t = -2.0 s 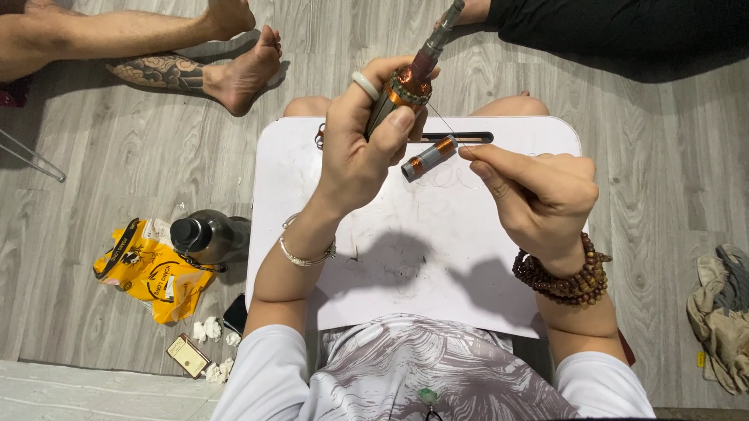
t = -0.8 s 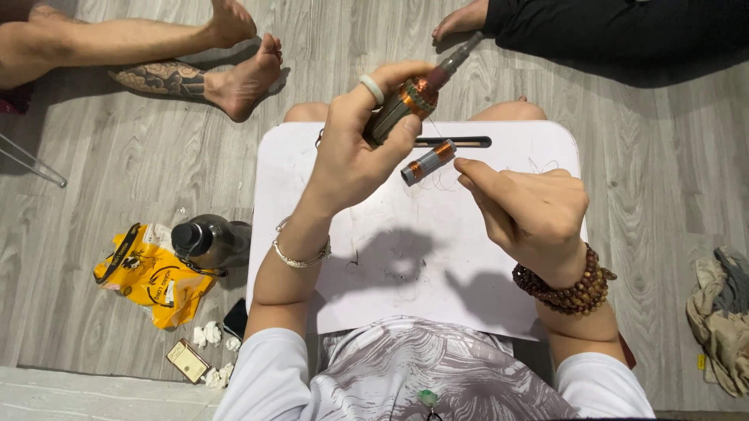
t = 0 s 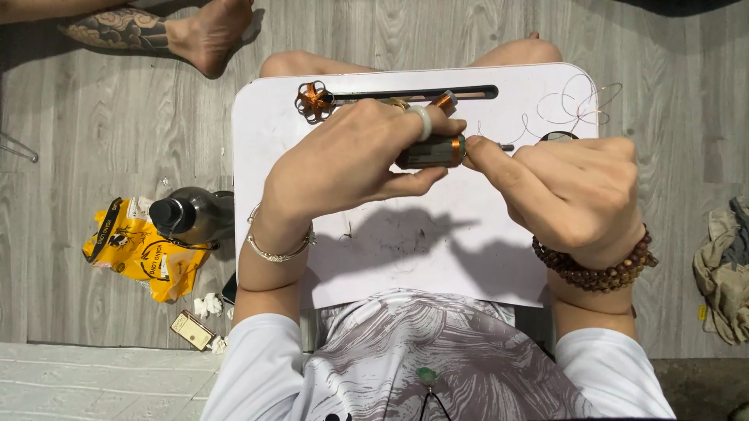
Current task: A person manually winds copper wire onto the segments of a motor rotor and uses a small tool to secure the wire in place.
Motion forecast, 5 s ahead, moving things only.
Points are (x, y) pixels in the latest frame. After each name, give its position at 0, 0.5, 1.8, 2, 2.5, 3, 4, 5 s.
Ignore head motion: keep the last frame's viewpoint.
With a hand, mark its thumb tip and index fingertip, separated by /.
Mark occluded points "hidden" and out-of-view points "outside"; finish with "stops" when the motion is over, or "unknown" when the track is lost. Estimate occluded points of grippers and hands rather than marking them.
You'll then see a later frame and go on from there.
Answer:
motor rotor with copper windings: (447, 151) (445, 175) (471, 220) (472, 211) (439, 125) (412, 35) (439, 122) (460, 195)
thin copper wire strand: (550, 115) (538, 113) (460, 174) (454, 161) (446, 128) (438, 91) (583, 58) (468, 134)
left hand: (436, 176)/(448, 128) (433, 202)/(446, 159) (452, 210)/(461, 194) (445, 202)/(467, 179) (428, 159)/(433, 93) (409, 63)/(419, 8) (435, 138)/(448, 113) (450, 212)/(473, 154)
right hand: (490, 141)/(474, 145) (475, 141)/(471, 152) (466, 168)/(468, 165) (461, 150)/(461, 152) (451, 128)/(448, 123) (450, 115)/(447, 108) (463, 109)/(458, 108) (471, 167)/(474, 159)

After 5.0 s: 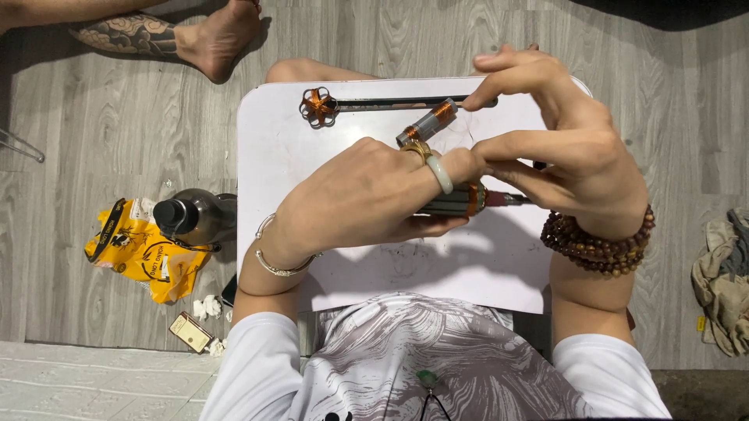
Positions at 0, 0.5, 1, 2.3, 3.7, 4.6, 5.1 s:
motor rotor with copper windings: (463, 199) (467, 174) (466, 130) (410, 105) (425, 115) (424, 112) (417, 109)
thin copper wire strand: (472, 140) hidden hidden hidden hidden (420, 179) (416, 177)
left hand: (453, 215)/(476, 159) (457, 198)/(464, 148) (459, 155)/(454, 96) (425, 151)/(418, 73) (442, 159)/(428, 82) (441, 163)/(428, 78) (421, 155)/(428, 83)
right hand: (474, 172)/(478, 164) (506, 106)/(492, 102) (470, 154)/(473, 102) (435, 136)/(436, 95) (443, 145)/(452, 121) (447, 139)/(489, 97) (442, 137)/(433, 114)

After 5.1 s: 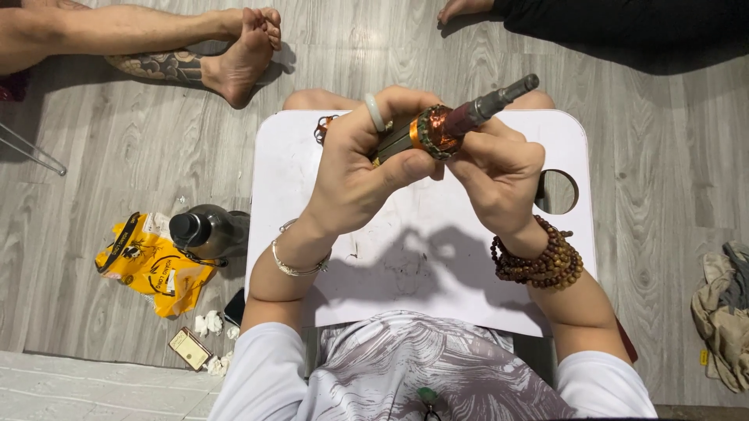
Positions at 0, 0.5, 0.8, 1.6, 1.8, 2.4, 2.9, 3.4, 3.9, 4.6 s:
motor rotor with copper windings: (431, 132) (434, 132) (436, 135) (436, 148) (449, 156) (460, 157) (444, 146) (447, 148) (443, 146) (440, 141)
thin copper wire strand: (426, 193) (422, 191) (425, 203) hidden hidden hidden hidden hidden (469, 162) (465, 160)
left hand: (434, 169)/(440, 112) (441, 171)/(442, 109) (451, 176)/(442, 110) (458, 189)/(439, 120) (460, 195)/(449, 128) (471, 198)/(456, 129) (464, 187)/(443, 114) (465, 189)/(445, 118) (456, 184)/(437, 120) (457, 180)/(436, 111)
right hand: (448, 161)/(441, 140) (450, 176)/(446, 146) (444, 193)/(433, 155) (469, 168)/(488, 156) (460, 174)/(480, 142) (459, 175)/(465, 148) (461, 175)/(457, 161) (472, 168)/(468, 158) (479, 162)/(486, 156) (462, 163)/(468, 141)

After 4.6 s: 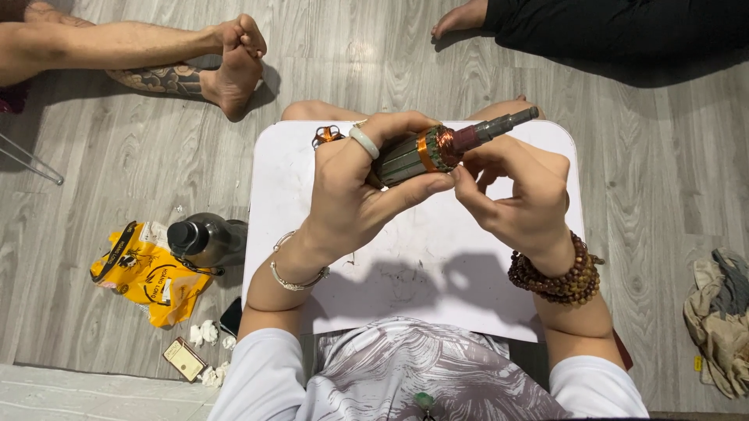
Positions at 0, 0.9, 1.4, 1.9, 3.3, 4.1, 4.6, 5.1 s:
thin copper wire strand: (456, 167) (452, 172) (449, 174) (453, 183) (451, 207) (475, 194) (455, 176) (451, 170)
left hand: (449, 186)/(429, 122) (458, 177)/(429, 116) (447, 182)/(419, 115) (449, 182)/(418, 119) (457, 190)/(425, 125) (456, 180)/(431, 119) (443, 178)/(416, 115) (442, 179)/(415, 115)
right hand: (454, 170)/(459, 149) (449, 192)/(457, 179) (458, 187)/(463, 168) (462, 198)/(465, 185) (457, 205)/(484, 172) (487, 166)/(494, 154) (473, 164)/(486, 155) (456, 189)/(469, 176)

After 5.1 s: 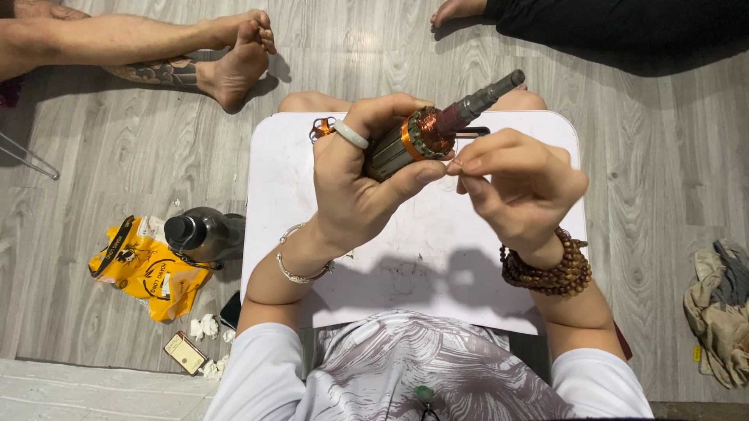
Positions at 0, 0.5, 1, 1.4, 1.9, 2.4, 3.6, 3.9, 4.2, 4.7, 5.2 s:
motor rotor with copper windings: (424, 134) (440, 160) (424, 142) (422, 148) (415, 127) (398, 120) (456, 177) (447, 151) (432, 127) (419, 104) (433, 141)
thin copper wire strand: (454, 163) (459, 166) (465, 170) (462, 190) (462, 201) (463, 188) (463, 210) (463, 214) (462, 202) (437, 171) (432, 175)
left hand: (445, 172)/(418, 105) (464, 198)/(435, 128) (450, 180)/(418, 112) (451, 189)/(417, 115) (441, 163)/(411, 99) (408, 152)/(403, 98) (465, 198)/(464, 137) (453, 188)/(447, 127) (440, 155)/(433, 110) (422, 114)/(431, 73) (437, 139)/(443, 118)
right hand: (460, 182)/(473, 169) (485, 166)/(498, 149) (477, 157)/(503, 141) (467, 163)/(490, 143) (478, 169)/(462, 152) (462, 168)/(457, 163) (462, 186)/(452, 158) (457, 160)/(454, 141) (447, 165)/(442, 150) (448, 162)/(442, 153) (451, 157)/(450, 161)

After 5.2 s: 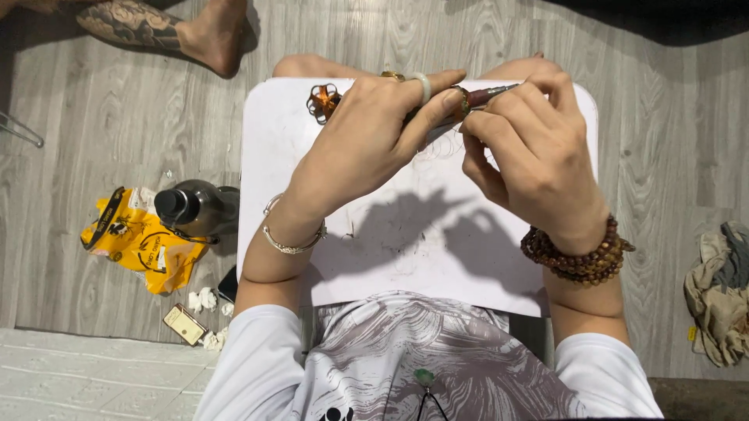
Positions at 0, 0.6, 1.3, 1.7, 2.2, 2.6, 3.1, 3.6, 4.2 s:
motor rotor with copper windings: (449, 104) (450, 139) (451, 158) (458, 178) (475, 211) (458, 195) (447, 161) (430, 127) (428, 145)
thin copper wire strand: (445, 145) (459, 162) (465, 174) (475, 187) (473, 172) (470, 174) (470, 143) (470, 104) (482, 134)
left hand: (454, 102)/(463, 76) (435, 161)/(443, 127) (439, 176)/(414, 156) (467, 195)/(432, 162) (478, 218)/(472, 186) (463, 227)/(457, 170) (451, 208)/(455, 131) (447, 185)/(436, 102) (446, 203)/(441, 117)
right hand: (467, 124)/(467, 129) (468, 125)/(471, 128) (466, 131)/(471, 130) (459, 157)/(466, 147) (487, 179)/(482, 172) (479, 183)/(474, 121) (489, 190)/(481, 109) (474, 163)/(501, 99) (508, 157)/(513, 134)

